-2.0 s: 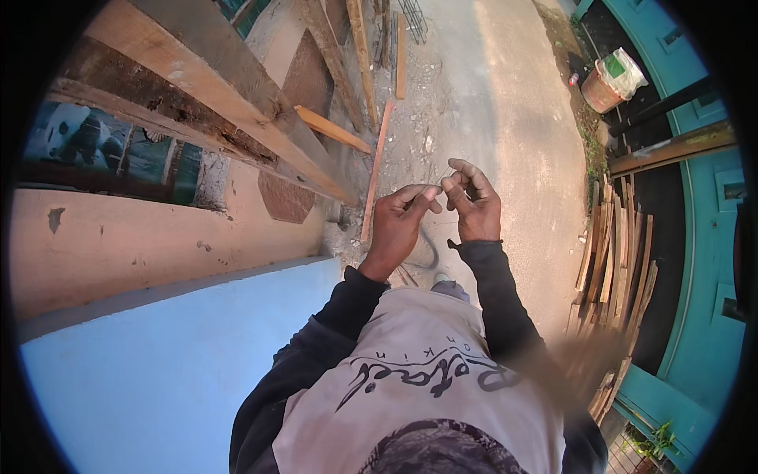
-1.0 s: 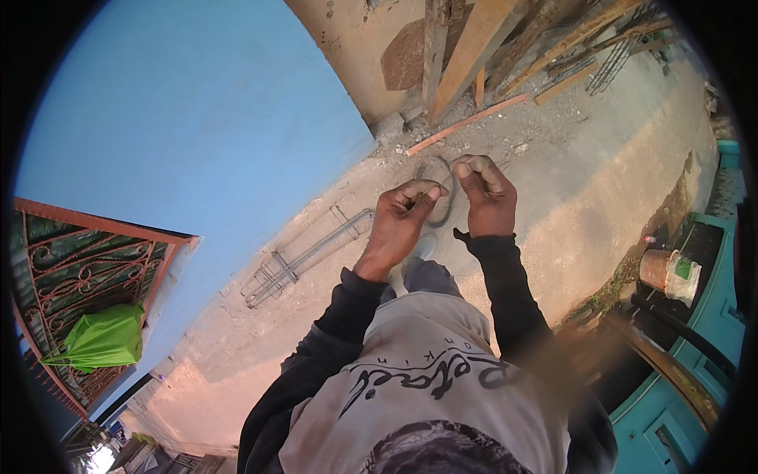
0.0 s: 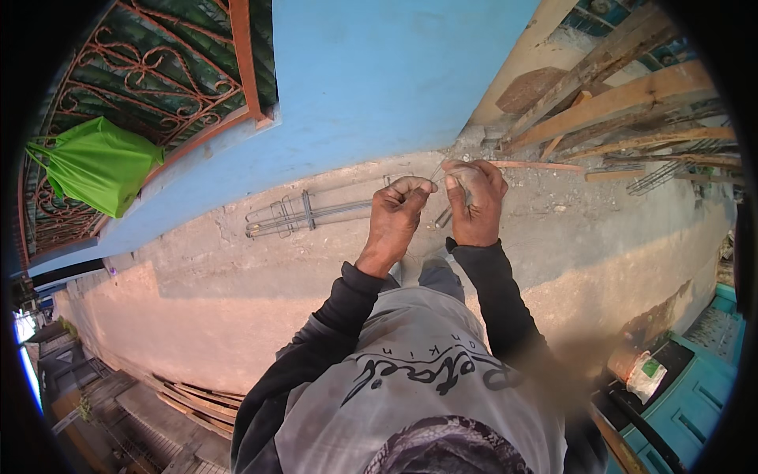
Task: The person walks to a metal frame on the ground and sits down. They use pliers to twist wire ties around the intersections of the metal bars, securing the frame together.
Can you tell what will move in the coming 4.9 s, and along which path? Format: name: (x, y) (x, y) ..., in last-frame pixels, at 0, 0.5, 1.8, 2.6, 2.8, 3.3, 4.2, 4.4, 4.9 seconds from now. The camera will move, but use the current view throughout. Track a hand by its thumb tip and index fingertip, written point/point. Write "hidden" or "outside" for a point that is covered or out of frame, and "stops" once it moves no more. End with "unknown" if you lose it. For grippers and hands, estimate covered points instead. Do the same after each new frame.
thin metal tie wire: (439, 175) (438, 185) (439, 207) (425, 220) (435, 215) (412, 198) (442, 216) (439, 222) (410, 241)
left hand: (428, 187)/(434, 193) (414, 191)/(421, 194) (421, 207)/(422, 209) (422, 220)/(424, 223) (421, 214)/(425, 215) (404, 205)/(409, 208) (435, 236)/(432, 237) (408, 249)/(404, 249) (362, 263)/(358, 261)
right hand: (450, 181)/(452, 175) (459, 192)/(458, 180) (451, 205)/(468, 194) (425, 236)/(432, 225) (440, 228)/(445, 218) (424, 200)/(422, 183) (452, 206)/(452, 207) (470, 205)/(470, 196) (459, 234)/(450, 223)

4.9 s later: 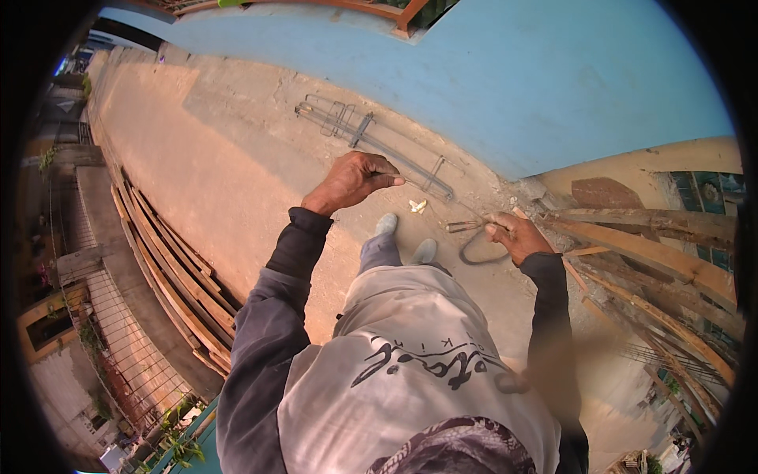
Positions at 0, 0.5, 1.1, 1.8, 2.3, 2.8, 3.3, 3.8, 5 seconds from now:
thin metal tie wire: (448, 201) (429, 192) (426, 164) (433, 148) (393, 141) (337, 139) (248, 137) (271, 156) (271, 169)
left hand: (398, 183)/(395, 180) (401, 179)/(396, 177) (376, 140)/(381, 158) (393, 100)/(401, 98) (357, 110)/(374, 138) (288, 120)/(301, 153) (217, 131)/(226, 154) (208, 130)/(222, 153) (197, 117)/(205, 140)
right hand: (487, 231)/(485, 218) (451, 214)/(453, 205) (476, 204)/(482, 198) (460, 189)/(466, 184) (429, 155)/(427, 142) (397, 159)/(394, 145) (341, 129)/(341, 141) (349, 168)/(359, 176) (386, 222)/(395, 224)

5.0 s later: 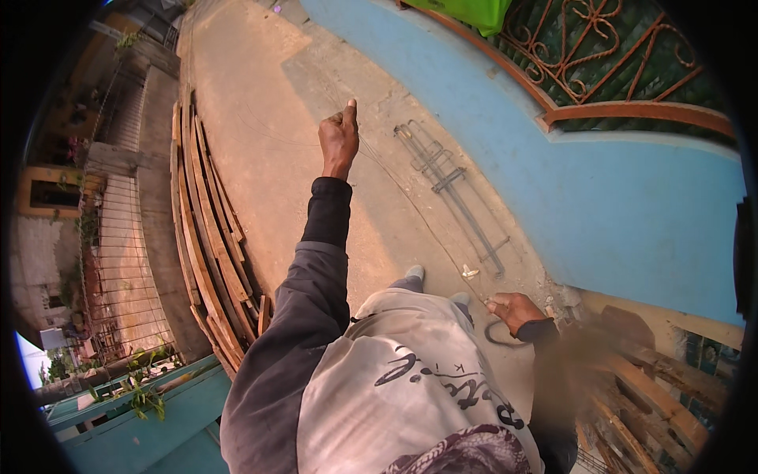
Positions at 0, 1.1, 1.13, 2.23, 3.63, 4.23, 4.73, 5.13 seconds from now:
thin metal tie wire: (415, 207) (422, 187) (422, 187) (491, 201) (512, 278) (479, 255) (504, 254) (499, 261)
left hand: (351, 102)/(349, 132) (331, 88)/(331, 111) (332, 87)/(332, 111) (350, 101)/(345, 120) (455, 237)/(447, 247) (440, 197)/(431, 212) (460, 233)/(453, 247) (490, 219)/(475, 228)
right hand: (489, 304)/(492, 306) (563, 318)/(550, 324) (561, 310)/(550, 314) (604, 323)/(594, 320) (618, 321)/(618, 312) (515, 293)/(523, 284) (568, 266)/(560, 257) (522, 254)/(523, 253)

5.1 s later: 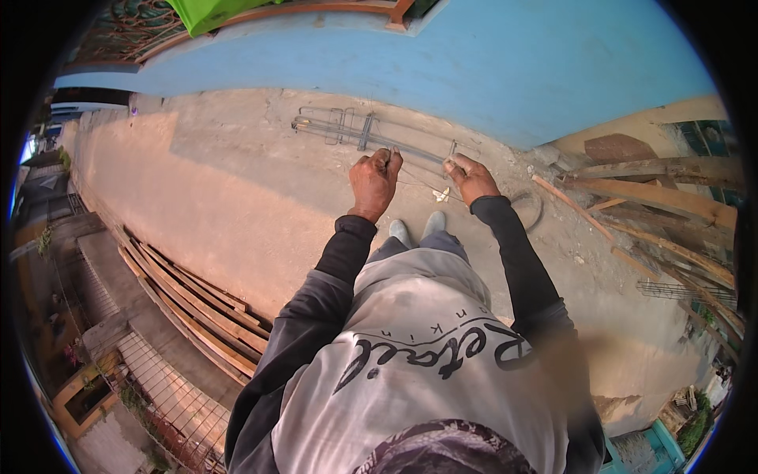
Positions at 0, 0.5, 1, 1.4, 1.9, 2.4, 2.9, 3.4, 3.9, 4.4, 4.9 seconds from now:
thin metal tie wire: (432, 180) (463, 153) (437, 192) (429, 153) (395, 106) (349, 132) (382, 152) (417, 143) (405, 167) (425, 218) (437, 254)
left hand: (393, 151)/(386, 169) (407, 131)/(399, 149) (406, 134)/(402, 149) (388, 99)/(380, 115) (355, 57)/(345, 74) (355, 93)/(361, 97) (381, 115)/(384, 121) (388, 115)/(389, 119) (400, 135)/(402, 142) (302, 213)/(288, 214) (322, 174)/(315, 176)
right hand: (449, 158)/(453, 154) (451, 161)/(452, 144) (441, 194)/(441, 206) (433, 159)/(432, 156) (393, 107)/(386, 113) (354, 143)/(349, 147) (379, 167)/(377, 173) (447, 166)/(444, 166) (406, 175)/(405, 173) (384, 260)/(385, 270) (434, 260)/(433, 260)

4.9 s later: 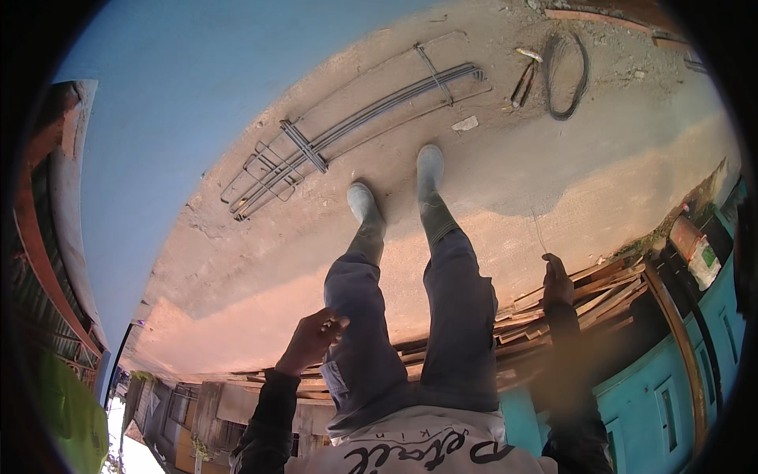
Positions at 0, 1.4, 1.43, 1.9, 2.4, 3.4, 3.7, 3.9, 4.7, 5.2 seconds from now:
thin metal tie wire: (544, 246) (495, 65) (497, 64) (496, 76) (496, 76) (493, 131) (481, 132) (469, 121) (461, 107) (460, 106)
steel rebar frame: (346, 126) (346, 126) (346, 126) (346, 126) (371, 108) (382, 103) (385, 103) (376, 105) stops
left hand: (344, 327)/(341, 332) (409, 102)/(408, 94) (410, 101)/(408, 94) (410, 98)/(407, 90) (431, 81)/(430, 77) (436, 79)/(434, 79) (437, 79)/(432, 78) (433, 79)/(430, 78) (436, 67)/(425, 61) (437, 68)/(432, 67)
right hand: (547, 265)/(544, 258) (486, 66)/(490, 63) (486, 64)/(491, 60) (484, 59)/(491, 61) (482, 56)/(493, 55) (475, 101)/(472, 99) (457, 89)/(453, 85) (443, 86)/(444, 84) (450, 94)/(451, 93) (451, 92)/(450, 93)

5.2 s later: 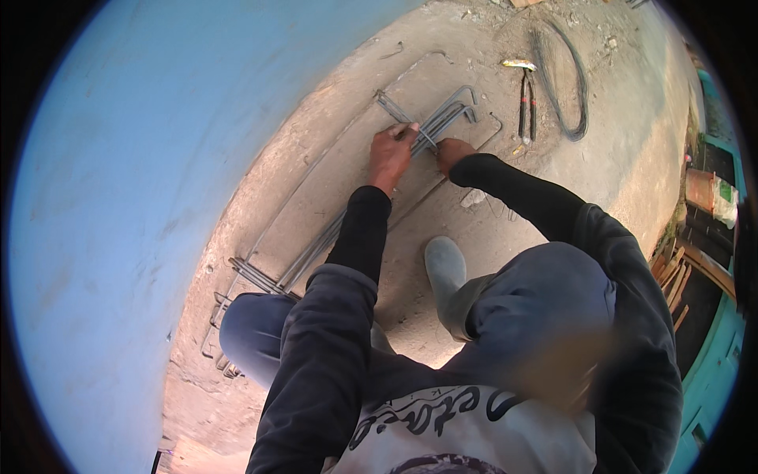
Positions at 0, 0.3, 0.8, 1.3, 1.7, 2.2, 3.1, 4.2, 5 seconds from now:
thin metal tie wire: (462, 172) (477, 183) (477, 182) (460, 161) (461, 164) (455, 149) (442, 134) (428, 133) (423, 134)
left hand: (417, 126)/(407, 127) (421, 127)/(418, 140) (421, 131)/(418, 140) (420, 132)/(413, 134) (419, 134)/(413, 134) (414, 129)/(400, 117) (412, 123)/(402, 106) (424, 153)/(423, 144) (415, 139)/(398, 127)
right hand: (443, 154)/(442, 156) (435, 156)/(439, 153) (440, 136)/(431, 136) (430, 133)/(424, 137) (425, 129)/(420, 133) (427, 132)/(425, 139) (431, 137)/(423, 133) (423, 132)/(435, 129) (421, 135)/(437, 135)

